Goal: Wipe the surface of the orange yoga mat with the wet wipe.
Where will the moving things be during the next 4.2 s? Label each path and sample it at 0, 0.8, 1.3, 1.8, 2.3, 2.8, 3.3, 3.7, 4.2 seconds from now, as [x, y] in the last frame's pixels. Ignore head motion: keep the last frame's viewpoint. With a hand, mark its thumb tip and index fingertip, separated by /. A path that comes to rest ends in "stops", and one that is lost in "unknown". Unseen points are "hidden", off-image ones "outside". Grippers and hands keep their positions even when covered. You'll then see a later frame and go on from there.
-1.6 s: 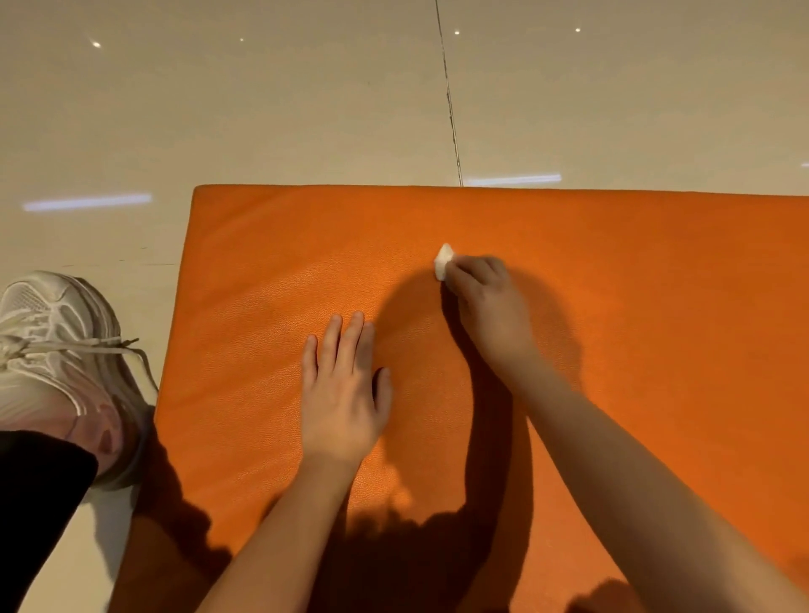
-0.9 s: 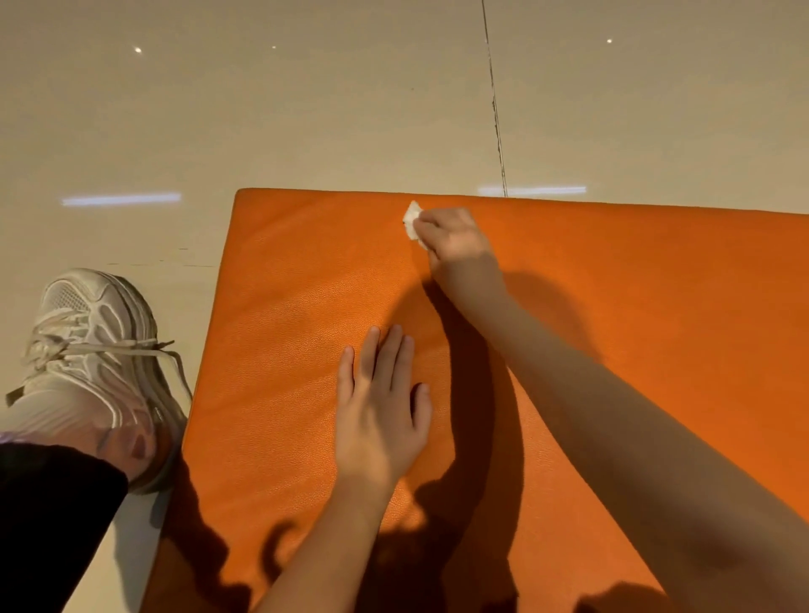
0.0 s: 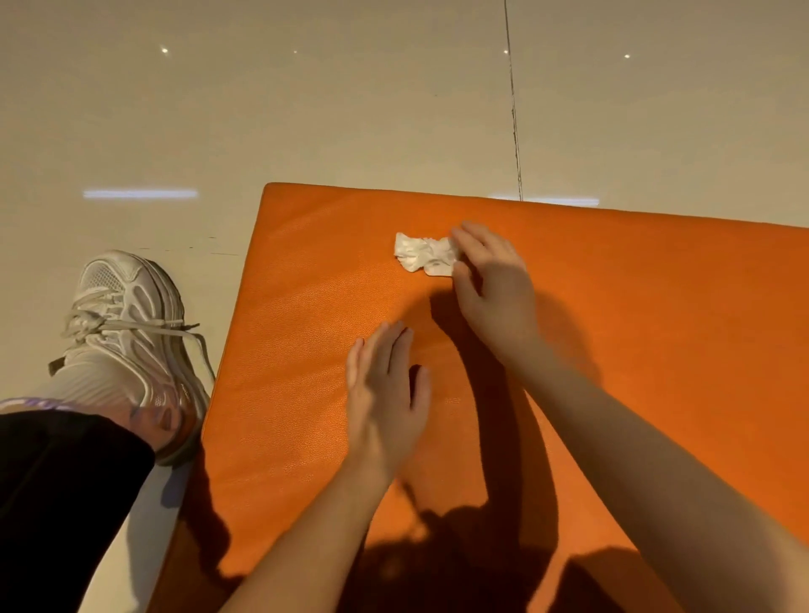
white wet wipe: [427, 254] [400, 248] [401, 281] [402, 320] [410, 360] [348, 356] [388, 426] [390, 459] [385, 484]
left hand: [419, 362]/[408, 332] [413, 255]/[404, 229] [417, 300]/[409, 270] [439, 351]/[410, 298] [428, 395]/[421, 343] [389, 370]/[351, 323] [438, 461]/[401, 394] [430, 505]/[398, 440] [433, 524]/[392, 445]
right hand: [459, 264]/[452, 231] [477, 298]/[474, 272] [475, 296]/[474, 272] [473, 302]/[472, 275] [475, 382]/[480, 327] [471, 415]/[491, 344] [479, 456]/[495, 393] [480, 460]/[491, 393] [490, 489]/[497, 418]

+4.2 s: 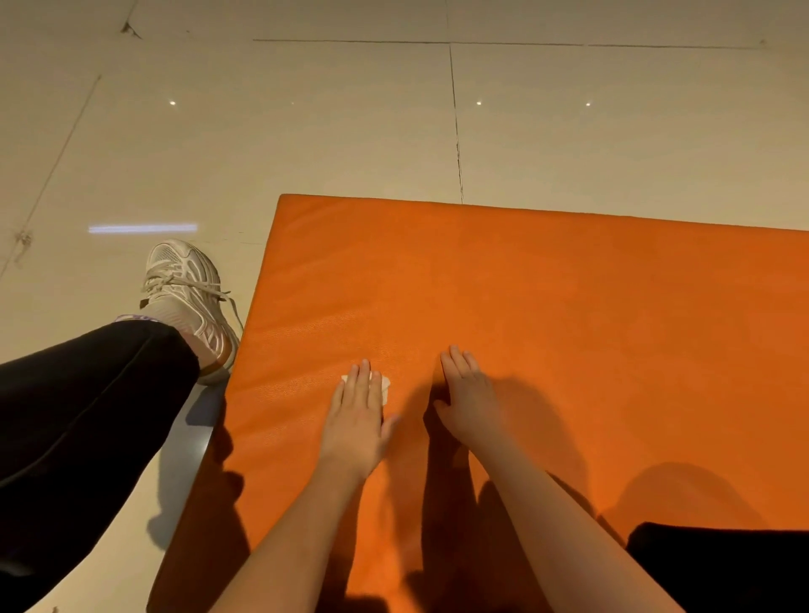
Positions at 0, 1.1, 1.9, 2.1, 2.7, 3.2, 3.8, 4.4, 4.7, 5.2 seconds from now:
white wet wipe: [367, 388] [373, 423] [345, 483] [367, 510] [368, 569] [362, 583] [288, 557] [322, 536] [315, 528] [299, 505]
left hand: [398, 408]/[372, 367] [403, 439]/[375, 391] [373, 491]/[352, 447] [392, 523]/[377, 472] [401, 588]/[380, 525] [395, 607]/[375, 531] [317, 560]/[287, 513] [351, 535]/[325, 486] [338, 527]/[324, 481] [333, 512]/[294, 476]
right hand: [440, 394]/[445, 347] [439, 440]/[453, 390] [439, 489]/[454, 435] [436, 499]/[448, 446] [435, 551]/[436, 495] [423, 542]/[425, 491] [416, 536]/[428, 485] [387, 536]/[406, 479] [393, 543]/[408, 485] [389, 537]/[408, 480]

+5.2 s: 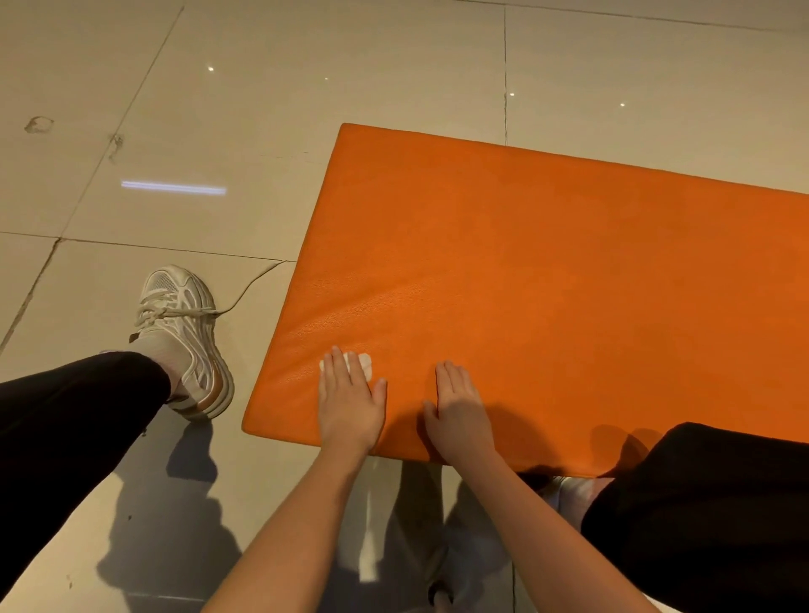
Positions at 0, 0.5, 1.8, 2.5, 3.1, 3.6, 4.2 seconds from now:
white wet wipe: [349, 367] [385, 343] [382, 276] [396, 237] [396, 230] [413, 198] [402, 180]
left hand: [379, 373]/[345, 345] [412, 354]/[388, 319] [411, 287]/[388, 261] [408, 248]/[400, 219] [411, 248]/[403, 223] [428, 211]/[418, 178] [426, 188]/[405, 167]
right hand: [425, 395]/[443, 356] [425, 392]/[442, 355] [446, 316]/[458, 292] [436, 267]/[449, 243] [445, 229]/[456, 205] [445, 230]/[459, 206] [444, 204]/[454, 181]

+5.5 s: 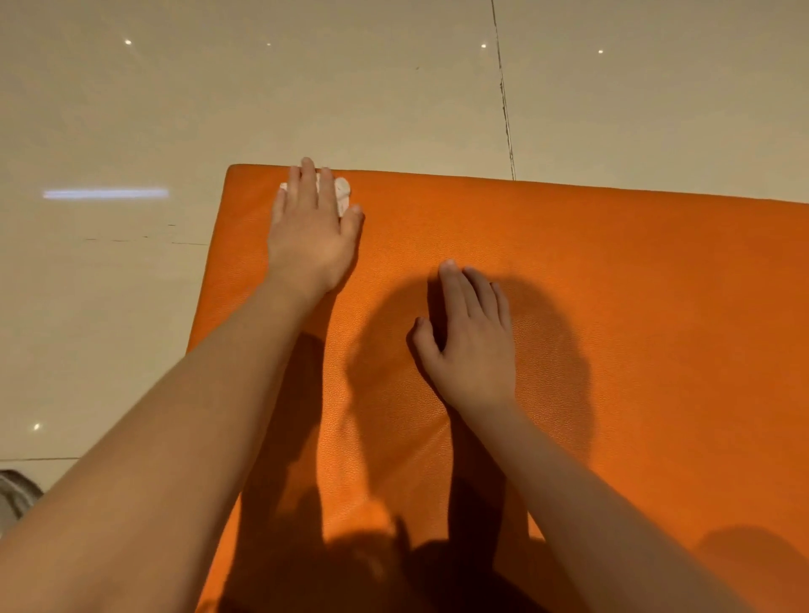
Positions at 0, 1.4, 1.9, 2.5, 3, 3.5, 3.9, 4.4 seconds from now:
white wet wipe: [317, 195] [308, 324] [289, 368] [295, 513] outside outside outside outside
left hand: [354, 200]/[321, 162] [343, 351]/[316, 289] [337, 384]/[295, 327] [333, 561]/[313, 469] outside/[258, 550] outside outside outside
right hand: [426, 312]/[450, 263] [428, 319]/[450, 272] [408, 393]/[434, 343] [397, 501]/[424, 442] [365, 610]/[407, 529] outside outside outside

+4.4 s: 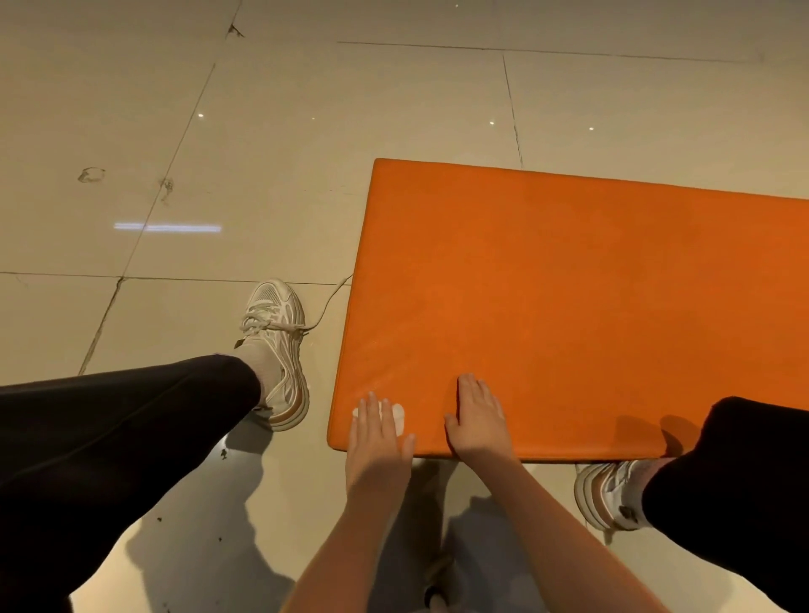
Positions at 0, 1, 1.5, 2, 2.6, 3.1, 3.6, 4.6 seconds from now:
white wet wipe: [379, 417] [370, 313] [375, 287] [381, 249] [390, 227] [391, 214] [392, 197] [425, 174]
left hand: [412, 433]/[385, 413] [393, 317]/[370, 293] [397, 292]/[375, 267] [402, 253]/[380, 231] [412, 235]/[392, 211] [413, 219]/[392, 197] [415, 203]/[394, 181] [444, 182]/[432, 161]
right hand: [450, 403]/[465, 366] [433, 353]/[449, 328] [433, 317]/[448, 294] [431, 286]/[445, 267] [433, 283]/[448, 263] [452, 242]/[462, 230] [463, 223]/[477, 212] [461, 221]/[474, 210]

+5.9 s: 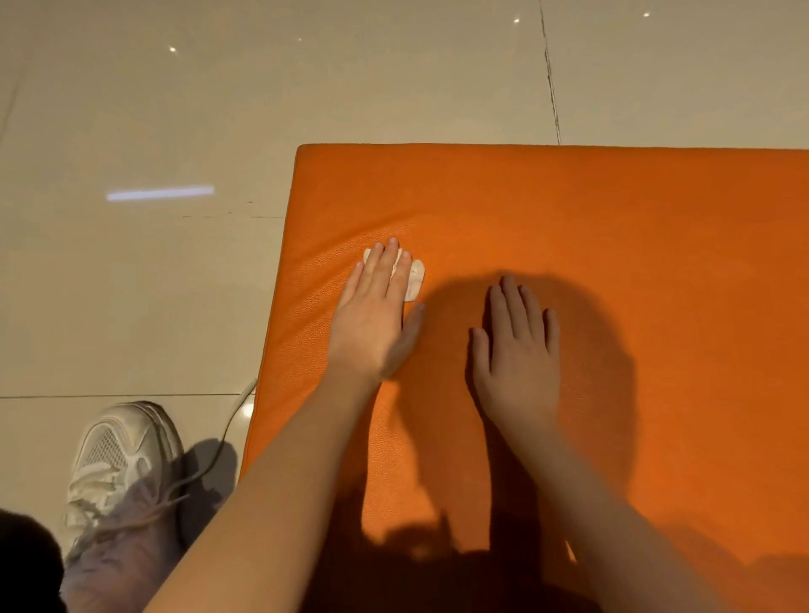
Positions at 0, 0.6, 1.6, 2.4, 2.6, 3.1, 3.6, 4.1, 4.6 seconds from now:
white wet wipe: [394, 273] [375, 333] [437, 501] [412, 584] outside outside outside outside outside
orange yoga mat: [575, 386] [575, 386] [575, 386] [575, 386] [575, 386] [575, 386] [575, 386] [575, 386] [804, 342]
left hand: [422, 296]/[402, 249] [404, 356]/[377, 302] [474, 547]/[435, 456] outside/[411, 532] outside/[434, 582] outside outside outside outside
right hand: [481, 320]/[498, 284] [481, 325]/[500, 288] [522, 497]/[526, 436] [542, 607]/[542, 524] outside/[551, 550] outside outside outside outside

